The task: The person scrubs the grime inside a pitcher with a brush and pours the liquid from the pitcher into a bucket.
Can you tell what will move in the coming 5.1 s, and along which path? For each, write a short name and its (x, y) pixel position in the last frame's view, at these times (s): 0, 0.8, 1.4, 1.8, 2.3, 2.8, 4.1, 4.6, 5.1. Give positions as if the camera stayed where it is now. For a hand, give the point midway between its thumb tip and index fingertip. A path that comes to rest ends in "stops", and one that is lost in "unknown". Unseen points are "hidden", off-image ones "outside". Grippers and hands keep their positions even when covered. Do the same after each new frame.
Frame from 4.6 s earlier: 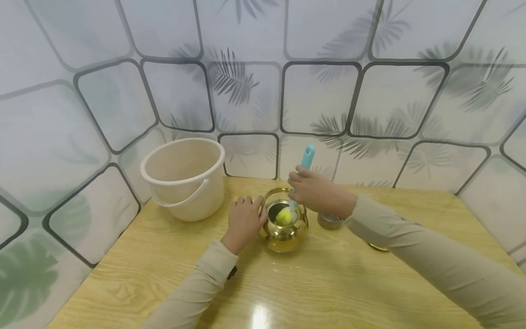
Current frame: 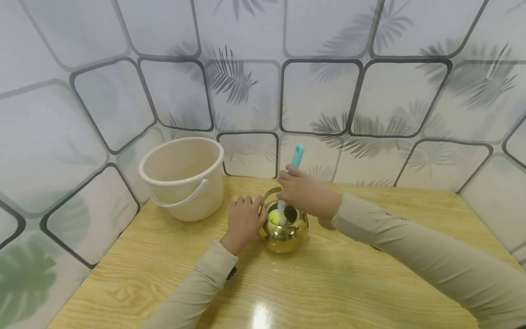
right hand: (286, 199) (292, 191) (296, 191) (293, 197) (289, 195) (295, 191) (295, 197) (291, 196) (291, 190)

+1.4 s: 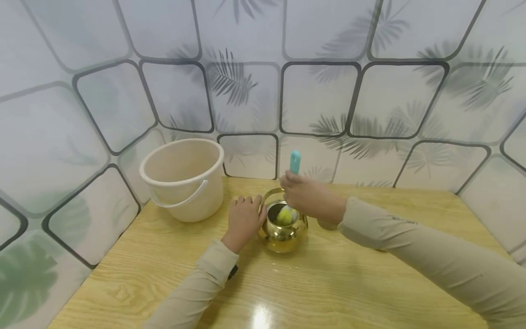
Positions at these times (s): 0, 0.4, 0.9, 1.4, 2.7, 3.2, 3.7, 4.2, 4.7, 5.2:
yellow sponge brush with blue handle: (292, 204) (286, 204) (280, 203) (286, 200) (288, 205) (282, 204) (283, 200) (292, 200) (293, 203) (282, 204)

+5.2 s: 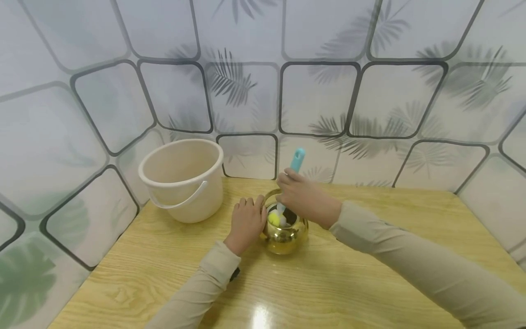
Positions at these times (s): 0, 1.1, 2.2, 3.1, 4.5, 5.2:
yellow sponge brush with blue handle: (282, 205) (292, 202) (279, 204) (292, 205) (294, 204) (280, 203)

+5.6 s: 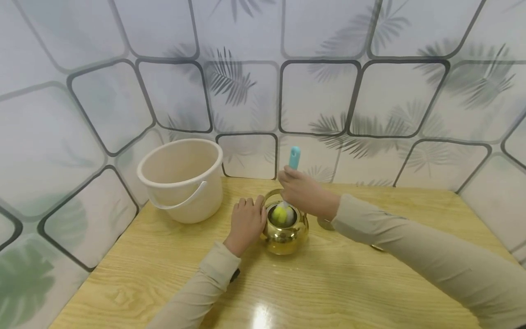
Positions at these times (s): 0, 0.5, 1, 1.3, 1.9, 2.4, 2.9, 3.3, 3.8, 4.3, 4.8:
yellow sponge brush with blue handle: (287, 200) (294, 203) (295, 194) (303, 185) (326, 187) (331, 199) (336, 200) (360, 183) (395, 197) (400, 210) (401, 216)
right hand: (293, 191) (300, 197) (299, 193) (307, 186) (328, 188) (334, 201) (337, 200) (362, 184) (393, 197) (399, 209) (399, 219)

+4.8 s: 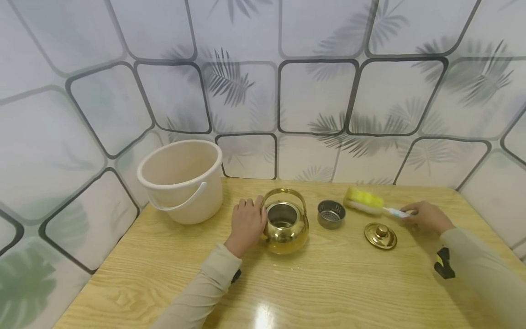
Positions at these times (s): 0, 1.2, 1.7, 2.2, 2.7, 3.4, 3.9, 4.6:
gold metal pitcher: (284, 230) (284, 230) (284, 230) (284, 230) (283, 228) (283, 228) (284, 227) (282, 207)
left hand: (263, 205) (263, 205) (263, 204) (265, 211) (267, 226) (267, 227) (268, 225) (267, 209)
right hand: (400, 217) (396, 211) (357, 194) (308, 214) (299, 226) (297, 226) (297, 224) (294, 207)

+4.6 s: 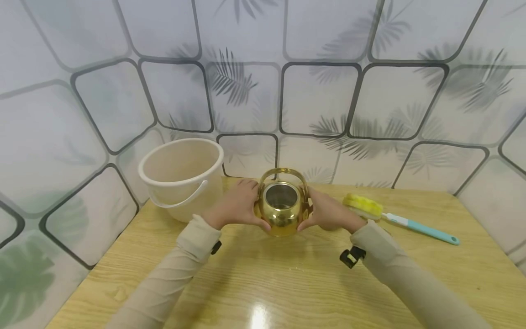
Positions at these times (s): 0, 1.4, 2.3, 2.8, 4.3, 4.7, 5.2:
gold metal pitcher: (283, 207) (222, 136) (193, 126) (189, 128) (180, 119) stops
left hand: (267, 209) (207, 143) (181, 133) (176, 134) (159, 120) stops
right hand: (294, 208) (240, 126) (213, 123) (204, 127) (199, 128) stops

